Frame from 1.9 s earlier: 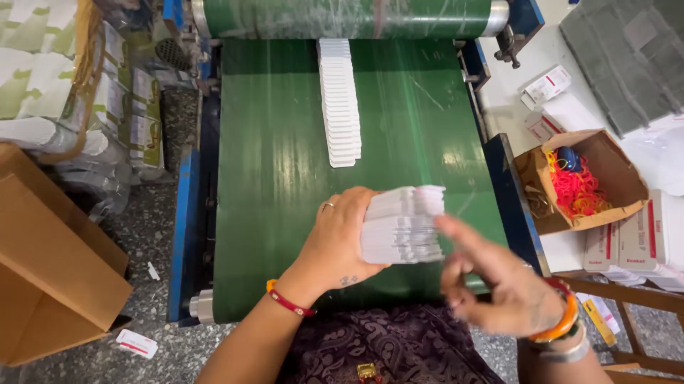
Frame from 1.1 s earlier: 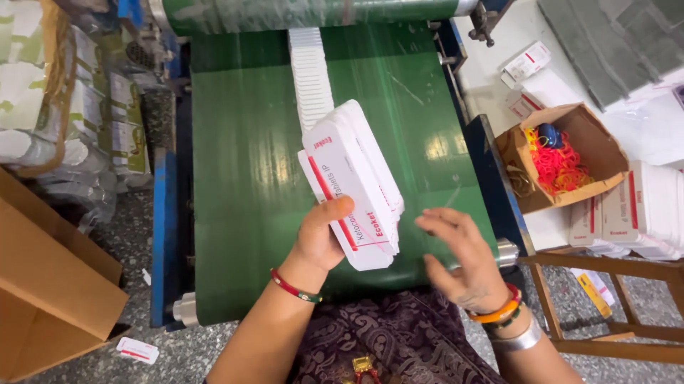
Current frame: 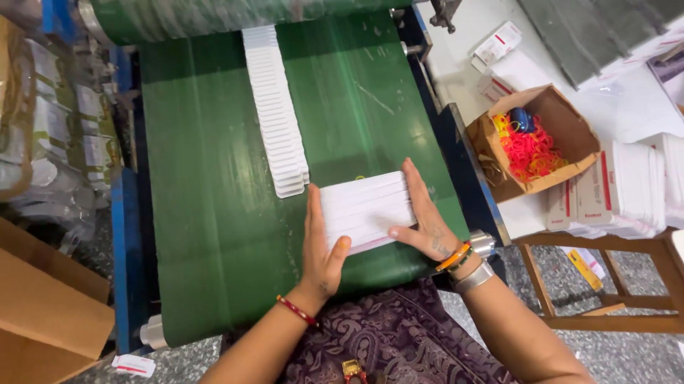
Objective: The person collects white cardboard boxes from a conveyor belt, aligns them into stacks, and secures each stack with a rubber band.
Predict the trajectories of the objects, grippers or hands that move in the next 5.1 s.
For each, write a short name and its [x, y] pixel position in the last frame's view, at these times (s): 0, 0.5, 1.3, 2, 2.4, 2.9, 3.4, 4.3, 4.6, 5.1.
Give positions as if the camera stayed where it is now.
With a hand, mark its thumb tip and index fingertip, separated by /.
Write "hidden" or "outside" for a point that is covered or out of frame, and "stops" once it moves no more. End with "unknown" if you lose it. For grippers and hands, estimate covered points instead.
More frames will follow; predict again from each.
stack of white cartons: [367, 211] [366, 211] [592, 27] [550, 50] stops
stack of white cartons: [276, 112] [276, 112] [276, 112] [276, 112] [276, 112] [276, 112] [276, 112] [276, 112] [276, 112] [272, 143]
red rubber band: hidden hidden hidden hidden hidden [437, 188] [452, 208] hidden hidden hidden
left hand: [345, 238]/[313, 188] [340, 226]/[323, 182] [446, 204]/[436, 157] [441, 213]/[431, 166] [438, 226]/[430, 181] [435, 212]/[426, 180] [440, 212]/[445, 208] [508, 218]/[526, 156] [305, 270]/[266, 237] [284, 168]/[278, 162]
right hand: [391, 231]/[405, 164] [394, 237]/[371, 174] [579, 62]/[638, 9] [543, 76]/[550, 75] [522, 147]/[524, 149] [444, 193]/[439, 186] [467, 216]/[464, 214] [589, 206]/[579, 184] [376, 234]/[372, 211] [313, 160]/[284, 174]

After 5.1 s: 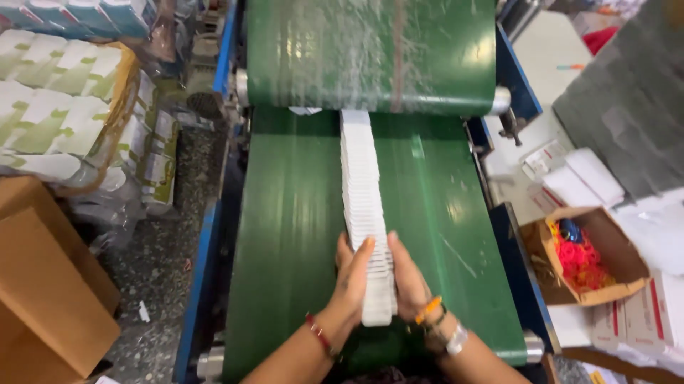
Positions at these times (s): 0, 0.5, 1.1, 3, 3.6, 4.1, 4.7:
stack of white cartons: [367, 219] [396, 171] [369, 207] [416, 277] [415, 254] [403, 259] [393, 268]
left hand: [367, 240]/[352, 229] [377, 137]/[364, 140] [352, 157]/[353, 154] [425, 316]/[404, 251] [398, 290]/[407, 220] [387, 289]/[394, 226] [399, 291]/[387, 253]
right hand: [392, 237]/[361, 243] [413, 132]/[381, 144] [380, 161]/[370, 169] [419, 293]/[396, 274] [418, 264]/[441, 229] [431, 274]/[442, 215] [493, 248]/[455, 251]

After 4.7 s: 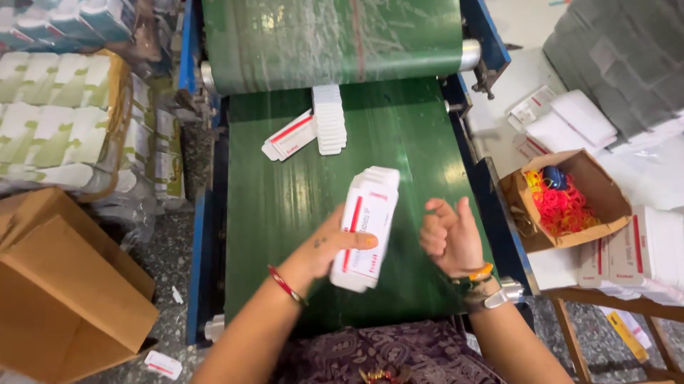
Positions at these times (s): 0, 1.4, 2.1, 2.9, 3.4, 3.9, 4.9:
stack of white cartons: [364, 228] [364, 210] [376, 243] [435, 208] [607, 104] [574, 121] [574, 121]
few red-striped flat cartons: [290, 135] [290, 135] [290, 135] [290, 135] [296, 197] [255, 216] [436, 215]
left hand: [370, 248]/[360, 216] [348, 201]/[368, 192] [363, 263]/[330, 207] [292, 205]/[263, 182] [282, 204]/[272, 198] [235, 234]/[230, 234] [412, 260]/[400, 273]
right hand: [460, 199]/[424, 207] [417, 301]/[413, 265] [432, 239]/[439, 195] [440, 235]/[440, 183] [577, 128]/[627, 103] [419, 195]/[413, 174] [436, 211]/[426, 200]

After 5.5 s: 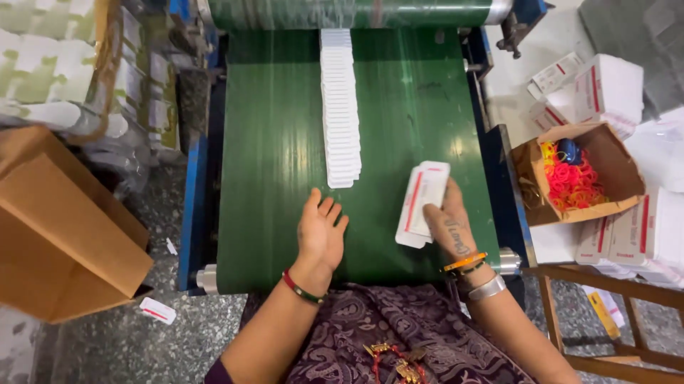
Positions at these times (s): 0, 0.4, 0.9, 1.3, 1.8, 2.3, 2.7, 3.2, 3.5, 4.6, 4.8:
stack of white cartons: [340, 109] [343, 106] [359, 112] [365, 103] [357, 172] [393, 196] [393, 174] [337, 175] [328, 176] [425, 152] [419, 155]
few red-striped flat cartons: [422, 204] [373, 182] hidden hidden hidden hidden hidden hidden hidden hidden hidden
small bunch of white cartons: hidden hidden hidden hidden [334, 46] [334, 46] [334, 46] [334, 46] [334, 46] [340, 76] [350, 88]
left hand: [314, 193]/[323, 196] [331, 173]/[341, 172] [348, 94]/[355, 98] [347, 57]/[350, 62] [358, 164]/[348, 152] [388, 231]/[358, 145] [386, 203]/[378, 144] [344, 203]/[347, 143] [323, 155]/[308, 119] [330, 48]/[326, 60] [340, 82]/[333, 86]
right hand: [428, 207]/[439, 178] [380, 184]/[387, 159] [376, 83]/[350, 94] [362, 53]/[350, 62] [370, 180]/[366, 162] [383, 213]/[404, 172] [399, 213]/[419, 160] [358, 213]/[366, 144] [345, 210]/[336, 160] [423, 197]/[432, 157] [418, 197]/[422, 155]

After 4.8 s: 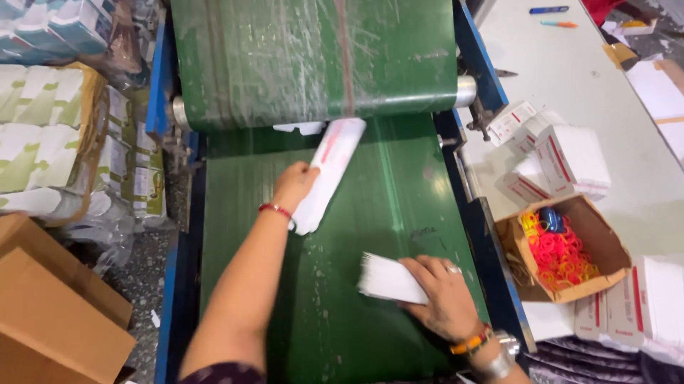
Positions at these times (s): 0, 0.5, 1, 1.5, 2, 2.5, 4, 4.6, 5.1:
stack of white cartons: [398, 279] [359, 275] [359, 276] [317, 284] [343, 274] [358, 276] [296, 248] [370, 306] [334, 339]
small bunch of white cartons: [327, 176] [353, 259] hidden hidden hidden hidden hidden hidden hidden
few red-striped flat cartons: [286, 127] [286, 127] [286, 127] [286, 127] [286, 127] [285, 157] [287, 221] [309, 243] [317, 262]
left hand: [317, 169]/[311, 170] [357, 303]/[347, 234] [343, 309]/[346, 234] [316, 313]/[292, 239] [288, 178]/[270, 159] [276, 171]/[277, 163] [288, 298]/[278, 266] [287, 234]/[283, 233] [304, 263]/[299, 252]
right hand: [403, 303]/[403, 260] [362, 300]/[358, 245] [381, 277]/[395, 221] [334, 310]/[320, 254] [357, 301]/[349, 244] [371, 304]/[365, 247] [312, 268]/[296, 213] [387, 337]/[365, 271] [368, 359]/[327, 304]

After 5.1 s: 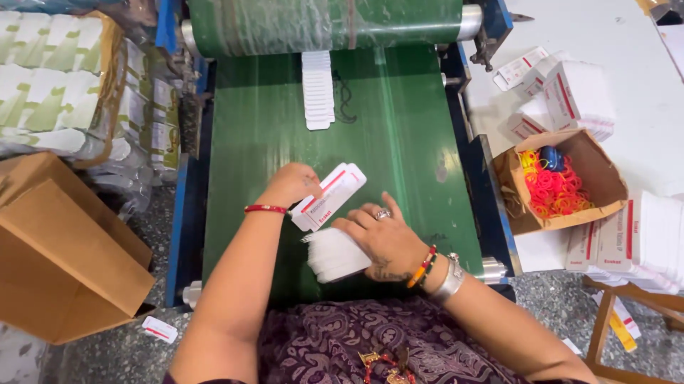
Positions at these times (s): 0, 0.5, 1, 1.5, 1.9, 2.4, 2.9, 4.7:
stack of white cartons: [342, 253] [357, 224] [371, 226] [338, 221] [389, 221] [401, 245] [396, 208] [442, 204]
red rubber band: hidden hidden hidden hidden [474, 193] [463, 218] [405, 240] hidden
left hand: [316, 198]/[312, 190] [359, 255]/[352, 186] [362, 248]/[355, 202] [340, 252]/[323, 206] [366, 250]/[393, 223] [385, 294]/[392, 211] [391, 256]/[370, 188] unknown
right hand: [373, 272]/[336, 221] [363, 241]/[353, 188] [552, 177]/[557, 174] [552, 183]/[553, 181] [493, 190]/[488, 191] [498, 210]/[495, 209] [435, 324]/[402, 257] [442, 236]/[461, 183]

